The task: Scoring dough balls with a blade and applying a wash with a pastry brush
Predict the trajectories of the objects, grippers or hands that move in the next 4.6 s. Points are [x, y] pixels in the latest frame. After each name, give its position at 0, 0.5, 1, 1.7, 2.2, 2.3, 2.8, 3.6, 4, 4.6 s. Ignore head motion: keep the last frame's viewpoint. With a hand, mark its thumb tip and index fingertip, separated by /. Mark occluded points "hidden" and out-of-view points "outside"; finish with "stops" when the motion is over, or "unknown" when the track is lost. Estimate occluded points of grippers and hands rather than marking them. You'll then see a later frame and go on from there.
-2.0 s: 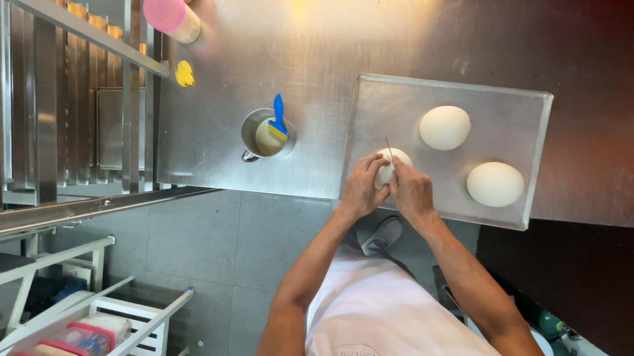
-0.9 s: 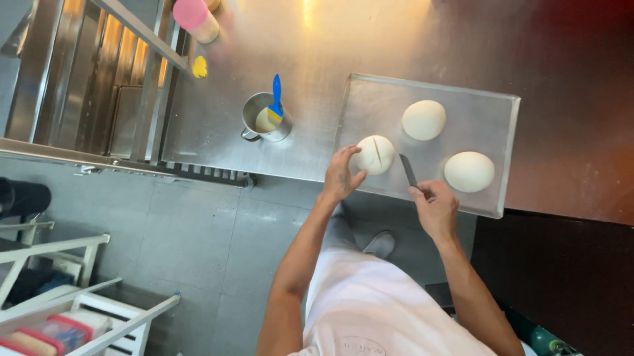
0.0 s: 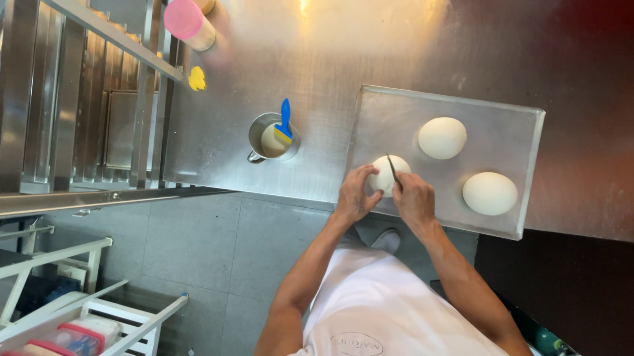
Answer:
small knife blade: [393, 170] [453, 240] [442, 224] [433, 203] [427, 200] [426, 231] [528, 326] [478, 225] [480, 196] [492, 276]
round dough ball: [389, 175] [389, 175] [416, 206] [421, 205] [421, 205] [421, 205] [419, 200] [449, 208] stops
round dough ball: [442, 137] [442, 137] [431, 146] [439, 142] [439, 142] [439, 142] [434, 142] [428, 150] stops
round dough ball: [489, 193] [489, 193] [510, 161] [513, 154] [513, 154] [513, 154] [510, 156] [498, 123] stops
left hand: [380, 194]/[377, 174] [357, 193]/[353, 179] [390, 246]/[384, 236] [416, 220]/[422, 188] [413, 215]/[419, 187] [412, 219]/[419, 190] [392, 244]/[388, 240] [457, 224]/[467, 189] [456, 217]/[470, 191] [450, 226]/[465, 193]
right hand: [398, 185]/[397, 180] [455, 263]/[462, 252] [443, 246]/[449, 240] [434, 218]/[435, 205] [425, 218]/[427, 207] [424, 251]/[426, 240] [507, 344]/[510, 340] [469, 238]/[479, 229] [471, 214]/[479, 204] [480, 296]/[494, 284]

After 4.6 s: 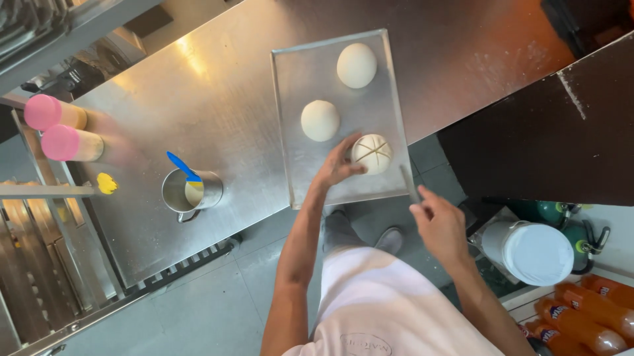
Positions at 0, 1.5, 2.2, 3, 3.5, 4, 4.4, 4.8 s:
small knife blade: [410, 185] [409, 172] [381, 172] [433, 183] [399, 178] [332, 162] [326, 162] [364, 102]
metal baking tray: [340, 121] [341, 118] [341, 120] [341, 120] [329, 123] [311, 127] [311, 127] [329, 129]
round dough ball: [371, 154] [367, 154] [358, 162] [358, 162] [324, 172] [312, 176] [312, 176] [323, 178]
round dough ball: [320, 121] [319, 117] [319, 117] [319, 117] [309, 115] [300, 118] [300, 118] [314, 119]
round dough ball: [357, 65] [360, 65] [370, 73] [370, 73] [374, 96] [360, 109] [360, 109] [377, 109]
left hand: [365, 169]/[360, 134] [354, 186]/[326, 160] [371, 179]/[337, 155] [368, 195]/[338, 184] [329, 219]/[329, 223] [329, 198]/[288, 172] [329, 195]/[291, 171] [311, 221]/[296, 222]
right hand: [411, 208]/[416, 191] [414, 185]/[413, 185] [393, 183]/[393, 179] [446, 197]/[444, 192] [414, 186]/[413, 183] [351, 153]/[346, 155] [341, 151]/[338, 155] [374, 108]/[372, 104]

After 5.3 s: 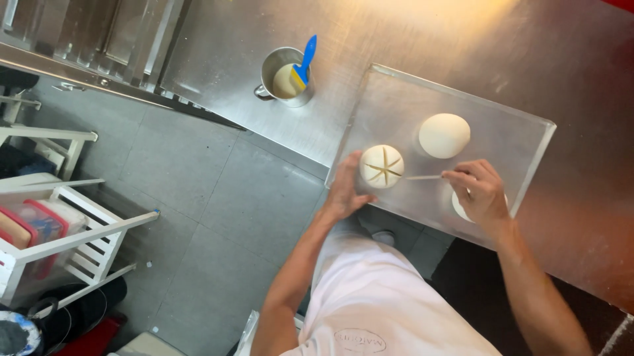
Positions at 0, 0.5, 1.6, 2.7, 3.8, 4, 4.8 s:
small knife blade: [425, 177] [403, 156] [399, 156] [513, 284] [510, 200] [509, 192] [529, 271]
left hand: [373, 198]/[357, 153] [385, 187]/[371, 145] [383, 188]/[370, 143] [483, 242]/[515, 207] [478, 218]/[495, 196] [478, 216]/[495, 195] [481, 223]/[498, 200]
right hand: [451, 172]/[444, 175] [431, 149]/[423, 152] [424, 147]/[419, 150] [508, 300]/[509, 297] [503, 219]/[512, 207] [504, 213]/[511, 200] [520, 292]/[531, 278]

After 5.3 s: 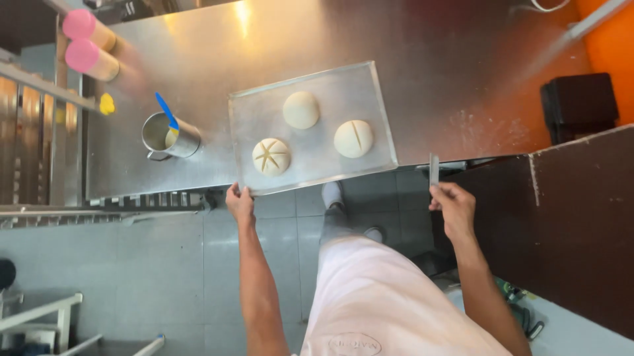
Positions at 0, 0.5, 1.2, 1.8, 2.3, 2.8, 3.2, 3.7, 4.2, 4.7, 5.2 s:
small knife blade: [434, 171] [429, 149] [393, 101] [422, 109] [458, 130] [462, 143] [456, 147] [462, 144] [459, 141] [455, 151] [451, 158]
metal baking tray: [311, 130] [310, 142] stops
round dough ball: [271, 157] [299, 178] stops
round dough ball: [301, 110] [298, 122] stops
round dough ball: [354, 138] [359, 116] stops
thin dark sharpening tool: hidden hidden hidden hidden hidden [448, 148] [468, 142] [455, 146] [487, 147] [452, 154] [472, 152]
left hand: [244, 187]/[235, 183] [318, 201]/[310, 190] [381, 123]/[379, 129] [402, 127]/[399, 131] [437, 137]/[438, 141] [440, 151]/[442, 157] [440, 151]/[441, 156] [444, 152]/[445, 156] [444, 147]/[443, 149] [440, 161]/[440, 161] [435, 167]/[433, 167]
right hand: [434, 185]/[436, 183] [413, 168]/[415, 166] [385, 118]/[391, 125] outside outside [450, 170]/[449, 164] [458, 163]/[457, 160] [464, 165]/[462, 157] [488, 159]/[489, 154] [460, 172]/[461, 164] [467, 167]/[473, 168]

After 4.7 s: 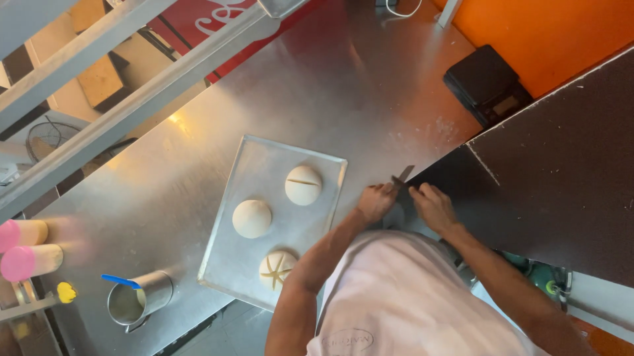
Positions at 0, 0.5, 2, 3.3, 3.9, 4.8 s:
small knife blade: [401, 179] [401, 185] [402, 177] [331, 150] [319, 154] [318, 152]
thin dark sharpening tool: [400, 183] [415, 176] [437, 158] hidden hidden hidden
left hand: [393, 195]/[393, 194] [392, 199]/[391, 200] [391, 200]/[389, 198] [331, 171]/[330, 175] [321, 176]/[320, 180] [320, 173]/[320, 177]
right hand: [415, 196]/[412, 189] [419, 192]/[424, 190] [444, 170]/[440, 159] outside outside [430, 9]/[433, 6]

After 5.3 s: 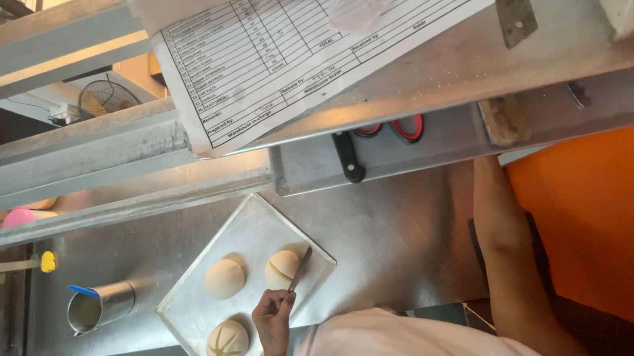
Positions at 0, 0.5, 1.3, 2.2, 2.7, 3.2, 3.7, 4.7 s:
small knife blade: [300, 268] [303, 251] [349, 337] [309, 324] [272, 284] [265, 262] [268, 264] outside
metal baking tray: [245, 287] [245, 287] [245, 287] [245, 287] [245, 287] [245, 287] [245, 287] [263, 282]
round dough ball: [228, 339] [228, 339] [228, 339] [228, 339] [228, 339] [228, 339] [228, 339] [258, 338]
round dough ball: [225, 279] [225, 279] [225, 279] [225, 279] [225, 279] [225, 279] [225, 279] [240, 274]
round dough ball: [284, 269] [284, 269] [284, 269] [284, 269] [284, 269] [284, 269] [284, 269] [289, 254]
left hand: [291, 295]/[289, 299] [300, 278]/[297, 283] outside outside [262, 290]/[260, 253] [262, 284]/[262, 253] [263, 282]/[263, 254] [173, 354]/[164, 350]
right hand: [461, 133]/[463, 131] [373, 219]/[367, 216] [337, 351]/[333, 353] [307, 347]/[308, 341] [274, 295]/[274, 287] [268, 277]/[267, 270] [269, 282]/[271, 275] outside

